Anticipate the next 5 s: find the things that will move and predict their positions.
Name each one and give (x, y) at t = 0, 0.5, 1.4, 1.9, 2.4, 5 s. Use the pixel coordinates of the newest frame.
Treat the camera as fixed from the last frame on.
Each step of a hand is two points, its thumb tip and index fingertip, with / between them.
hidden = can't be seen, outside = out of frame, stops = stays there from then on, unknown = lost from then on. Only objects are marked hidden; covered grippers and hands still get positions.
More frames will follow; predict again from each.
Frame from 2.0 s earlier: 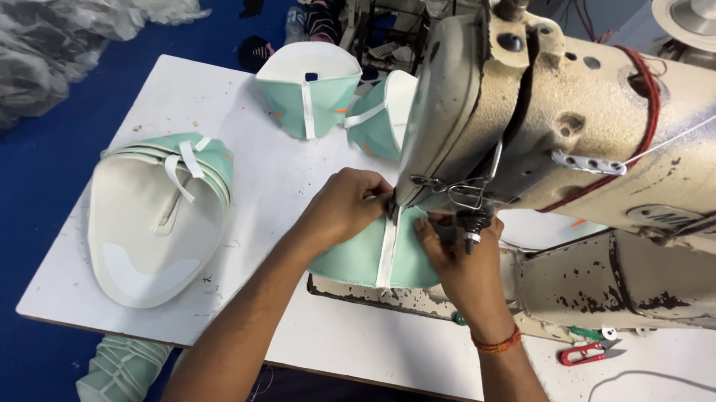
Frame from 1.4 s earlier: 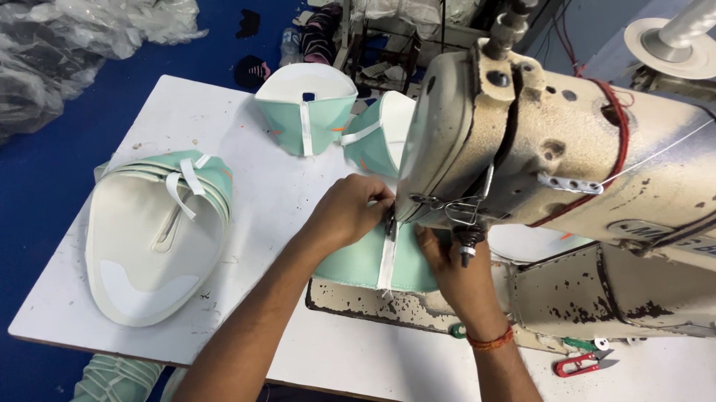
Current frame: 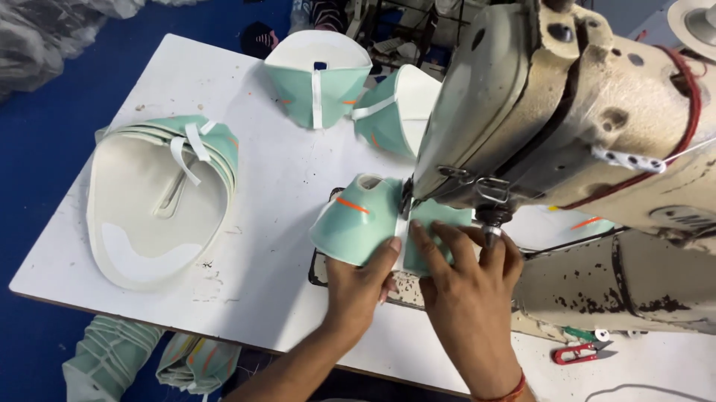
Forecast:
mint green shoe upper with white tape: (392, 226) (391, 222) (388, 200) (389, 191) (385, 188) (381, 94)
left hand: (396, 244)/(390, 245) (400, 243)/(394, 243) (405, 234)/(401, 240) (397, 219)/(400, 231) (397, 219)/(397, 229) (353, 104)/(338, 101)
right hand: (430, 274)/(418, 224) (433, 277)/(421, 223) (439, 268)/(423, 223) (452, 284)/(421, 234) outside unknown

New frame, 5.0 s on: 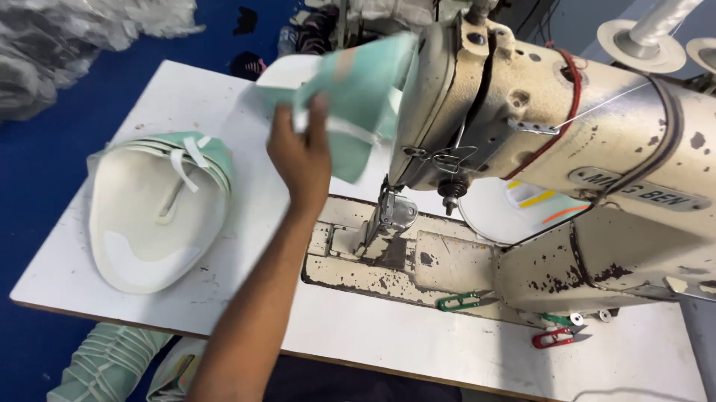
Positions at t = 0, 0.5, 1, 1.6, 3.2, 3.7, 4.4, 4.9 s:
mint green shoe upper with white tape: (349, 106) (365, 177) stops
mint green shoe upper with white tape: (157, 217) (157, 217) (160, 262) (329, 326) (362, 355) (363, 361) (367, 384) (358, 387)
stack of mint and cream shoe uppers: (163, 204) (163, 204) (163, 204) (193, 245) (151, 193) stops
left hand: (326, 113)/(315, 113) (248, 237)/(215, 212) (229, 312)/(198, 244) (244, 311)/(254, 258) (368, 340)/(362, 324) (370, 351)/(367, 338) outside/(372, 392) outside

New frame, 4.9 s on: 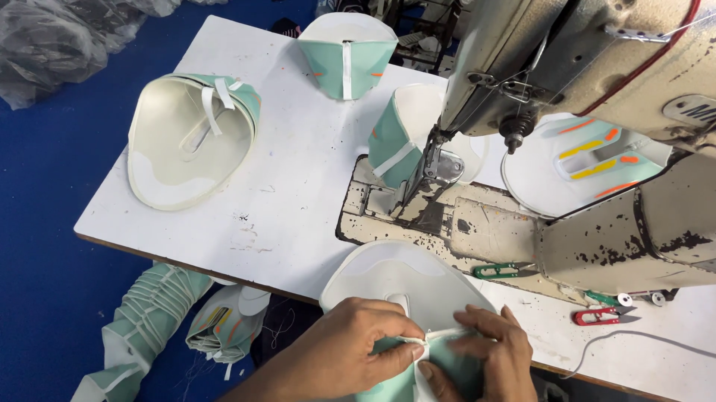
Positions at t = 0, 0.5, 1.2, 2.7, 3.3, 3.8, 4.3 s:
mint green shoe upper with white tape: (405, 322) (413, 336) (417, 345) (422, 192) (425, 183) (427, 185) (430, 193)
left hand: (420, 352)/(419, 343) (410, 398)/(414, 371) (432, 384)/(422, 371) (421, 162)/(412, 163) (428, 162)/(417, 163) (427, 167)/(424, 158) (427, 174)/(423, 165)
right hand: (426, 360)/(459, 344) (440, 382)/(454, 369) (453, 382)/(460, 373) (445, 149)/(441, 151) (454, 140)/(449, 141) (651, 256)/(677, 252) (549, 246)/(561, 233)

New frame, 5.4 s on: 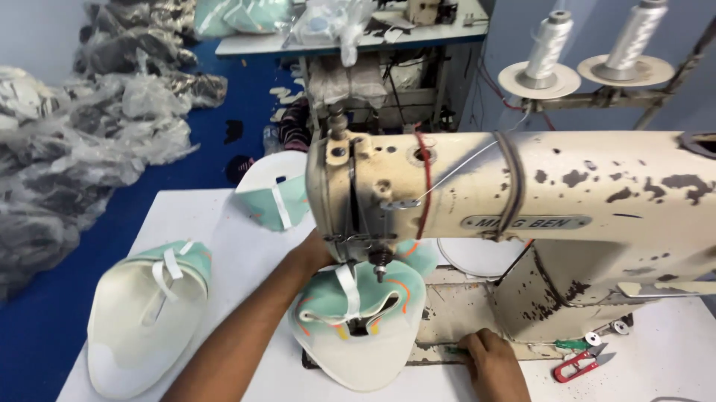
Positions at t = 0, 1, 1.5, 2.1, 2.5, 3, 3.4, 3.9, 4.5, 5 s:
mint green shoe upper with white tape: (414, 257) (361, 116) (310, 187) hidden hidden hidden hidden hidden hidden hidden
mint green shoe upper with white tape: (358, 318) (358, 318) (349, 307) (356, 305) (358, 305) (355, 311) (357, 301) stops
green thread snips: (458, 352) (444, 241) (449, 311) stops
left hand: (366, 246)/(369, 223) (342, 150)/(335, 140) (336, 318)/(313, 281) (326, 360)/(325, 362) (349, 355)/(345, 330) (348, 341)/(368, 340) (350, 337)/(362, 343) (347, 343)/(356, 340) (341, 342)/(352, 347) (339, 339)/(343, 351)
right hand: (459, 357)/(459, 339) (431, 237)/(442, 231) (412, 310)/(427, 280) (387, 331)/(358, 316) (392, 330)/(368, 319) (379, 354)/(376, 341) (355, 342)/(354, 345) (373, 341)/(362, 334) (356, 344)/(351, 345) (356, 343)/(352, 342)

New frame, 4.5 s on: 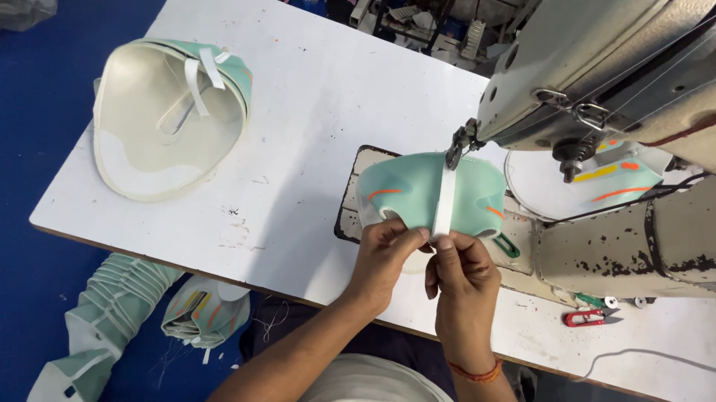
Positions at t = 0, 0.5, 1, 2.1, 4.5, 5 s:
mint green shoe upper with white tape: (431, 198) (429, 199) (428, 196) (426, 182) (425, 188) (423, 183)
left hand: (422, 233)/(431, 242) (421, 229)/(421, 243) (443, 199)/(438, 228) (456, 177)/(458, 197) (457, 176)/(453, 199) (454, 164)/(448, 194)
right hand: (445, 241)/(433, 239) (444, 239)/(434, 237) (444, 243)/(435, 235) (472, 207)/(481, 175) unknown

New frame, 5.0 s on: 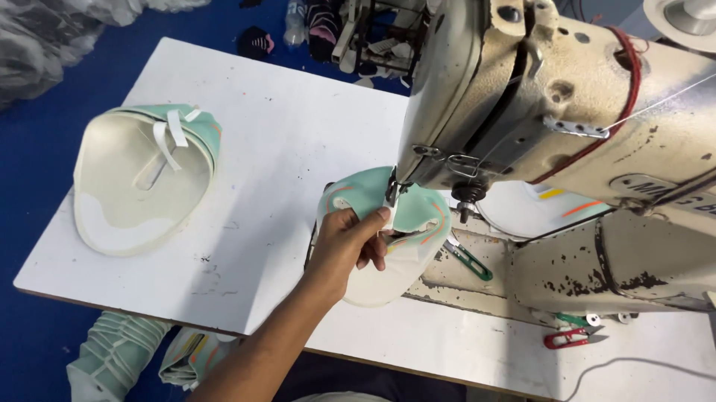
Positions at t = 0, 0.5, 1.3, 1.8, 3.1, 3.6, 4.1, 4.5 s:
mint green shoe upper with white tape: (383, 221) (386, 232) (383, 226) (377, 221) (376, 227) (380, 225) (387, 224) (393, 211)
left hand: (384, 213)/(384, 239) (406, 157)/(401, 149) (385, 210)/(390, 209) (382, 204)/(389, 202) (381, 201)/(386, 199) (371, 197)/(380, 204) (386, 242)/(395, 255) (392, 229)/(392, 242)

